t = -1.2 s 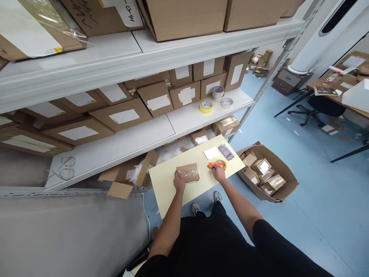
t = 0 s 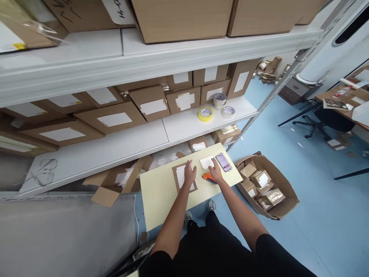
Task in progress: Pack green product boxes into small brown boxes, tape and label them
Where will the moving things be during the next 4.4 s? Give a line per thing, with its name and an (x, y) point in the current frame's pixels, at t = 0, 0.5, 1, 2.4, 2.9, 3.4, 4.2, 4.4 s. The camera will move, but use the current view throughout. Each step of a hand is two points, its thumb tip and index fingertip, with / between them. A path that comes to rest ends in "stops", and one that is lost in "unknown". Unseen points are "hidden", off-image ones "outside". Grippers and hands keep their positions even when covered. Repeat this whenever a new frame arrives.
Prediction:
white adhesive label: hidden hidden hidden (178, 174) (191, 179) (204, 171) (197, 170) (203, 179)
left hand: (195, 166)/(193, 160) (204, 163)/(203, 164) (204, 160)/(203, 159) (178, 172)/(176, 174) (189, 179)/(187, 178) (207, 177)/(204, 177) (202, 177)/(198, 174) (206, 177)/(198, 171)
right hand: (209, 167)/(210, 158) (211, 169)/(207, 163) (212, 161)/(211, 154) (211, 157)/(209, 158) (208, 175)/(205, 171) (212, 167)/(210, 169) (213, 176)/(212, 178) (214, 176)/(213, 178)

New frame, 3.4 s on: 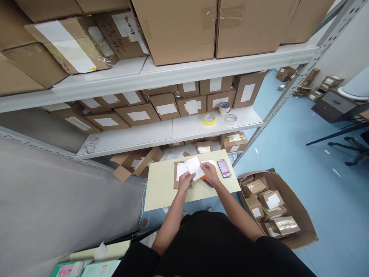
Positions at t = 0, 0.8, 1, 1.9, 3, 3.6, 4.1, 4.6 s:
white adhesive label: (194, 168) (187, 164) (189, 173) (187, 169) hidden (151, 167) (173, 177) (181, 178)
left hand: (196, 173)/(195, 174) (188, 170)/(188, 169) (193, 172)/(188, 166) (185, 169)/(188, 171) (100, 187)/(105, 186) (156, 180)/(156, 175) (170, 180)/(168, 183) (175, 184)/(174, 186)
right hand: (201, 165)/(201, 167) (198, 171)/(198, 174) (198, 171)/(198, 173) (193, 170)/(195, 172) unknown

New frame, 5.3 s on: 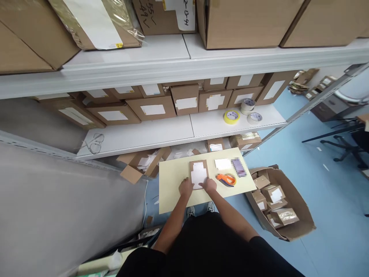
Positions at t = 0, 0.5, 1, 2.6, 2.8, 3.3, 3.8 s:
small brown cardboard box: (199, 174) (196, 173) (187, 173) (283, 216) (272, 213) stops
white adhesive label: (199, 178) (198, 175) hidden hidden (272, 213) stops
left hand: (194, 182)/(191, 180) (191, 181)/(190, 172) (184, 184)/(181, 175) (330, 212)/(328, 206) (328, 210)/(328, 206) (285, 182)/(281, 175) (217, 166)/(214, 160)
right hand: (200, 183)/(206, 181) (209, 182)/(208, 185) (189, 185)/(187, 186) (360, 248)/(343, 238) (362, 240)/(345, 231) (294, 188)/(289, 181) (234, 172)/(233, 164)

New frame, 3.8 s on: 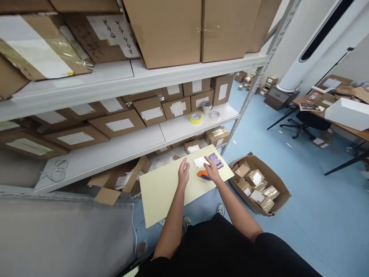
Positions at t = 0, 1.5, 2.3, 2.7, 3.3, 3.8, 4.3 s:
orange and blue tape dispenser: (204, 175) hidden (182, 165) (188, 152) (179, 129) (180, 128) (184, 129)
left hand: (189, 163)/(187, 159) (182, 163)/(182, 160) (170, 156)/(174, 160) (177, 153)/(177, 145) (170, 149)/(160, 141) (169, 164)/(163, 162) (153, 212)/(148, 211)

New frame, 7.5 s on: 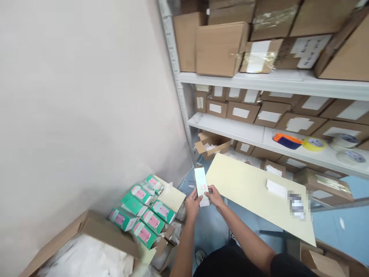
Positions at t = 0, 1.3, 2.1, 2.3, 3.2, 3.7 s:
pale green product box: (201, 186) (246, 171) (239, 163) (241, 162) (244, 164) (245, 164)
left hand: (203, 195)/(197, 187) (242, 179)/(240, 180) (236, 164)/(235, 159) (238, 167)/(238, 161) (242, 173)/(243, 165) (239, 174)/(242, 165)
right hand: (205, 193)/(206, 190) (248, 176)/(246, 181) (242, 167)/(246, 167) (245, 165)/(247, 168) (241, 173)/(245, 169) unknown

